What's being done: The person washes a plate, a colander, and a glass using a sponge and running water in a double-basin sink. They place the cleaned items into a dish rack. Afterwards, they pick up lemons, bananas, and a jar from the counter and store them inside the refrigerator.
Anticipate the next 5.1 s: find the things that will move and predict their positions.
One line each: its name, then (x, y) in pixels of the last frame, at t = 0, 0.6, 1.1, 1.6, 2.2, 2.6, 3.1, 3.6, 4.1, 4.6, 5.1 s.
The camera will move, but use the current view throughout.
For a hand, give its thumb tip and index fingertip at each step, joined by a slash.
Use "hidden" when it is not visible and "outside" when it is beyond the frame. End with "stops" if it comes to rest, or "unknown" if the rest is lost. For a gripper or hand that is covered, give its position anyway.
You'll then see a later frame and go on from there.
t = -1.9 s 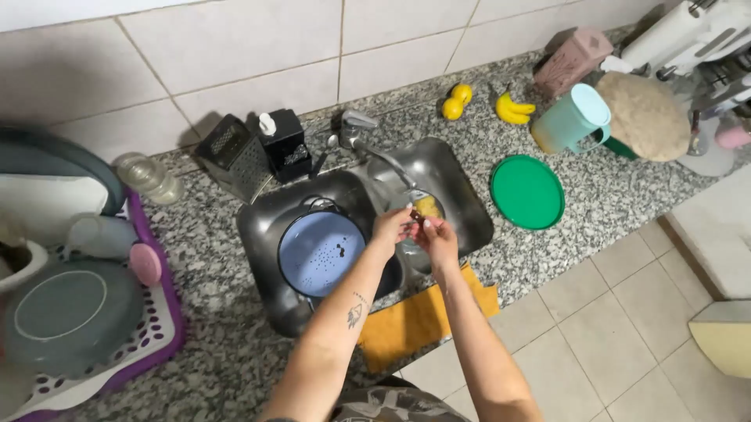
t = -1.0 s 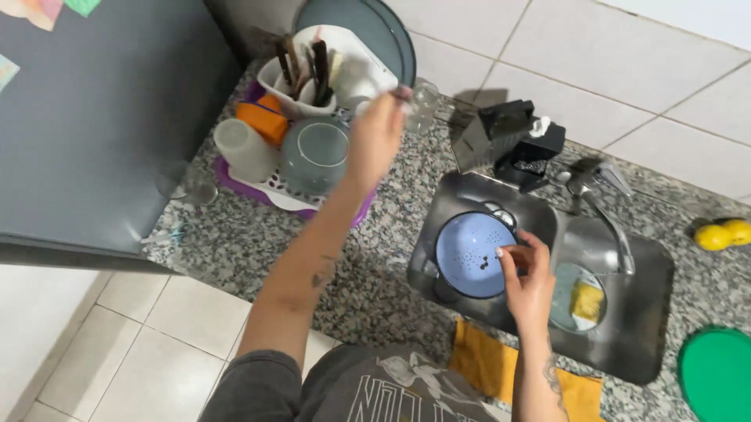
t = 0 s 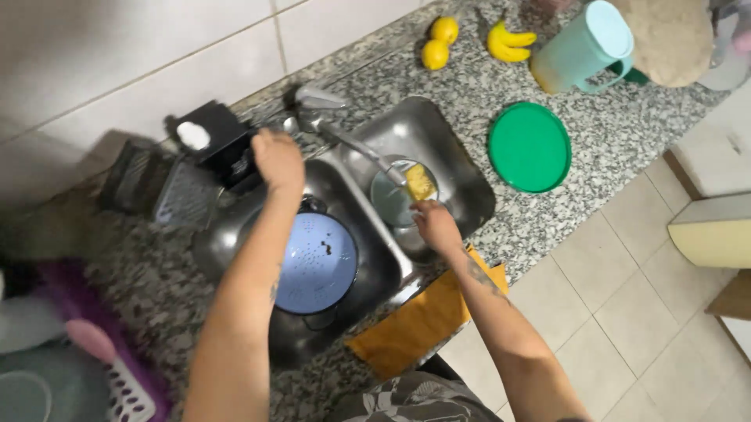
yellow sponge: (420, 182) (387, 197) (406, 180) (401, 210) (410, 192) stops
orange cloth: (422, 319) (422, 319) (422, 319) (422, 319) (422, 319) (422, 319) (398, 352) outside (423, 318) (426, 316) (428, 321)
dark-handled spoon: hidden (381, 200) (405, 198) (385, 199) (387, 211) (377, 210) (260, 331) outside outside outside hidden
left hand: (281, 141)/(281, 146) (378, 204)/(378, 210) (402, 199)/(394, 204) (387, 201)/(383, 195) (403, 211)/(396, 205) (385, 213)/(376, 206) (271, 334)/(258, 324) outside outside outside (216, 405)/(206, 397)
right hand: (415, 217)/(414, 207) (400, 184)/(398, 191) (392, 182)/(401, 181) (394, 186)/(397, 192) (385, 179)/(385, 195) (410, 237)/(405, 217) outside outside (389, 365)/(370, 333) (409, 345)/(404, 317) (436, 254)/(430, 242)

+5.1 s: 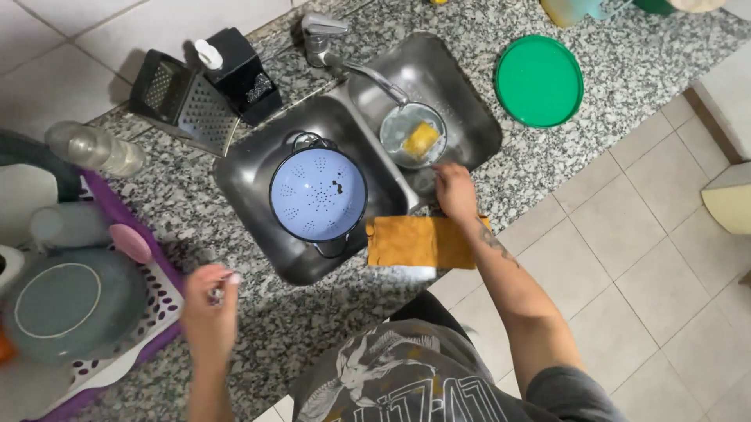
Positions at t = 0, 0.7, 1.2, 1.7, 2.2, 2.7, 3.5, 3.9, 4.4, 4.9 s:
yellow sponge: (420, 141) (427, 143) (407, 114) (427, 127) (446, 140) stops
grey-blue deep plate: (413, 135) (417, 138) (420, 129) (416, 119) (411, 138) (421, 130) (388, 147) (397, 154) (380, 144) (419, 137)
left hand: (233, 279)/(225, 273) (409, 166)/(391, 164) (431, 140)/(396, 114) (409, 136)/(380, 98) (396, 158)/(370, 129) (463, 151)/(463, 137) (361, 143)/(368, 144) (368, 146)/(374, 147) (340, 153)/(351, 147) (386, 111)/(391, 111)
right hand: (438, 177)/(432, 166) (434, 149)/(429, 143) (407, 123)/(409, 108) (431, 136)/(427, 133) (444, 144)/(439, 131) (459, 141)/(456, 123) (391, 112)/(386, 84) (392, 95)/(391, 96) (408, 128)/(418, 118) (430, 83)/(431, 93)

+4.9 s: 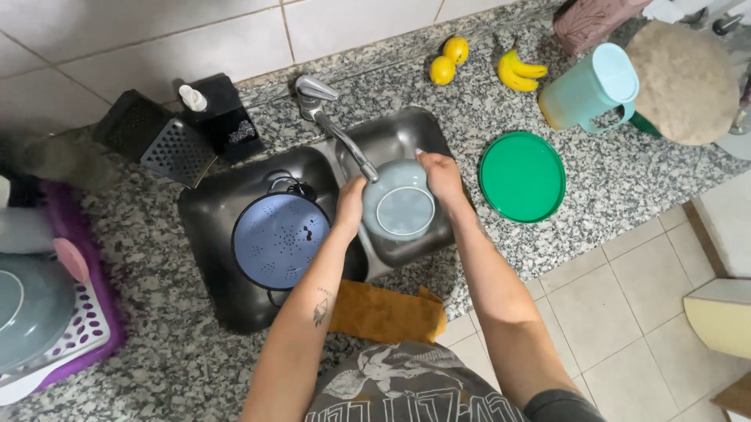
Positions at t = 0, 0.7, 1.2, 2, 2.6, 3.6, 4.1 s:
grey-blue deep plate: (399, 202) (376, 208) (387, 196) (385, 199) (368, 191) (316, 189) (133, 247)
left hand: (368, 174)/(374, 173) (332, 190)/(344, 194) (338, 184)/(345, 187) (348, 185)/(341, 178) (332, 188)/(327, 171) (188, 317)/(194, 305) outside
right hand: (417, 155)/(417, 164) (363, 176)/(369, 160) (416, 174)/(416, 171) (348, 192)/(343, 193) (354, 242)/(343, 231) (304, 231)/(318, 231) (47, 315)/(87, 289)

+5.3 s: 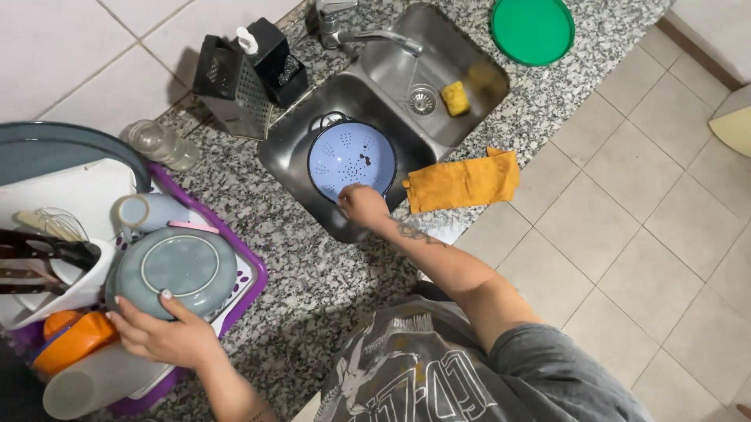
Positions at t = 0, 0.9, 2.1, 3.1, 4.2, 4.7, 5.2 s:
yellow sponge: (455, 98) (455, 98) hidden (344, 123) hidden hidden hidden
blue colander: (351, 163) (351, 163) (347, 137) (344, 147) (343, 137) (340, 140) (367, 151)
left hand: (158, 294)/(120, 301) (356, 209)/(324, 200) (361, 166)/(336, 160) (350, 180)/(315, 178) (327, 154)/(299, 156) (355, 163)/(348, 127) (321, 157)/(330, 172)
right hand: (343, 199)/(341, 203) (445, 116)/(444, 110) (449, 107)/(454, 95) (358, 128)/(346, 120) (338, 182)/(344, 183) (351, 125)/(350, 125) (395, 113)/(390, 116)

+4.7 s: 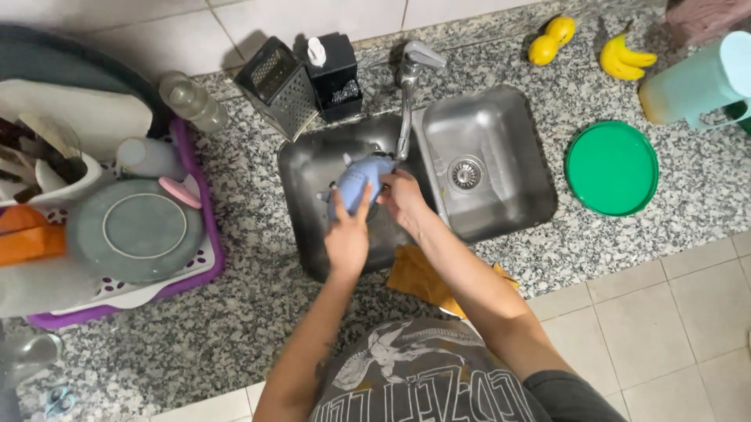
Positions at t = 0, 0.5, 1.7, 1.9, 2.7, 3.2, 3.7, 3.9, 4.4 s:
yellow sponge: hidden hidden (371, 246) (371, 246) (371, 246) (360, 252) (401, 194) (383, 177) (394, 179)
blue colander: (361, 185) (384, 204) (386, 196) (385, 190) (365, 187) (337, 193) (343, 193) (359, 195) (357, 187)
left hand: (357, 221)/(368, 187) (332, 195)/(338, 206) (363, 164)/(369, 167) (364, 169)/(373, 180) (333, 170)/(343, 174) (312, 179)/(321, 199) (321, 182)/(330, 200) (338, 179)/(347, 198) (344, 188)/(349, 203)
right hand: (380, 176)/(381, 173) (432, 183)/(426, 183) (377, 150)/(385, 143) (390, 138)/(391, 157) (388, 167)/(386, 170) (366, 261)/(358, 253) (399, 208)/(407, 186) (381, 192)/(382, 181) (384, 174)/(385, 183)

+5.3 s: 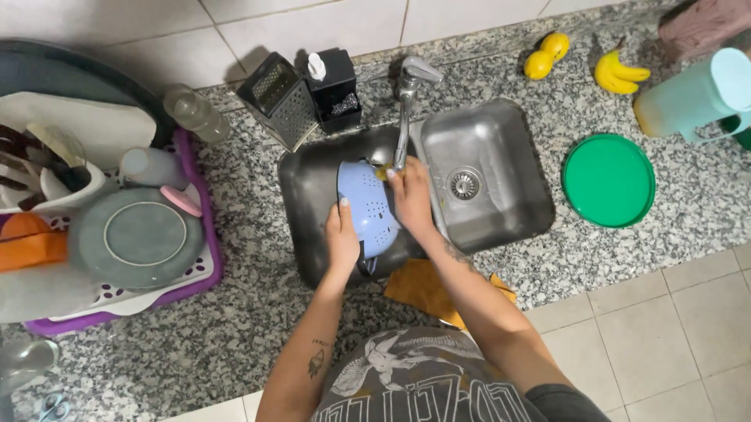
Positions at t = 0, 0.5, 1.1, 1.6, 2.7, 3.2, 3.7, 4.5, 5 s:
yellow sponge: (384, 173) (360, 178) (399, 188) (384, 182) (368, 224) (390, 181) (367, 190) (388, 198) hidden
blue colander: (367, 209) (359, 213) (353, 204) (355, 194) (358, 210) (364, 217) (354, 214) (353, 210) (357, 203)
left hand: (343, 202)/(350, 206) (334, 190)/(343, 192) (320, 187)/(335, 191) (331, 174)/(343, 182) (330, 199)/(339, 200) (327, 199)/(332, 198) (317, 199)/(325, 197) (318, 190)/(331, 192) (319, 194)/(334, 194)
right hand: (390, 167)/(392, 170) (374, 184)/(361, 171) (405, 192)/(399, 186) (385, 183)/(390, 190) (379, 233)/(371, 225) (392, 181)/(393, 178) (378, 192)/(373, 193) (380, 201)/(391, 192) (402, 171)/(400, 166)

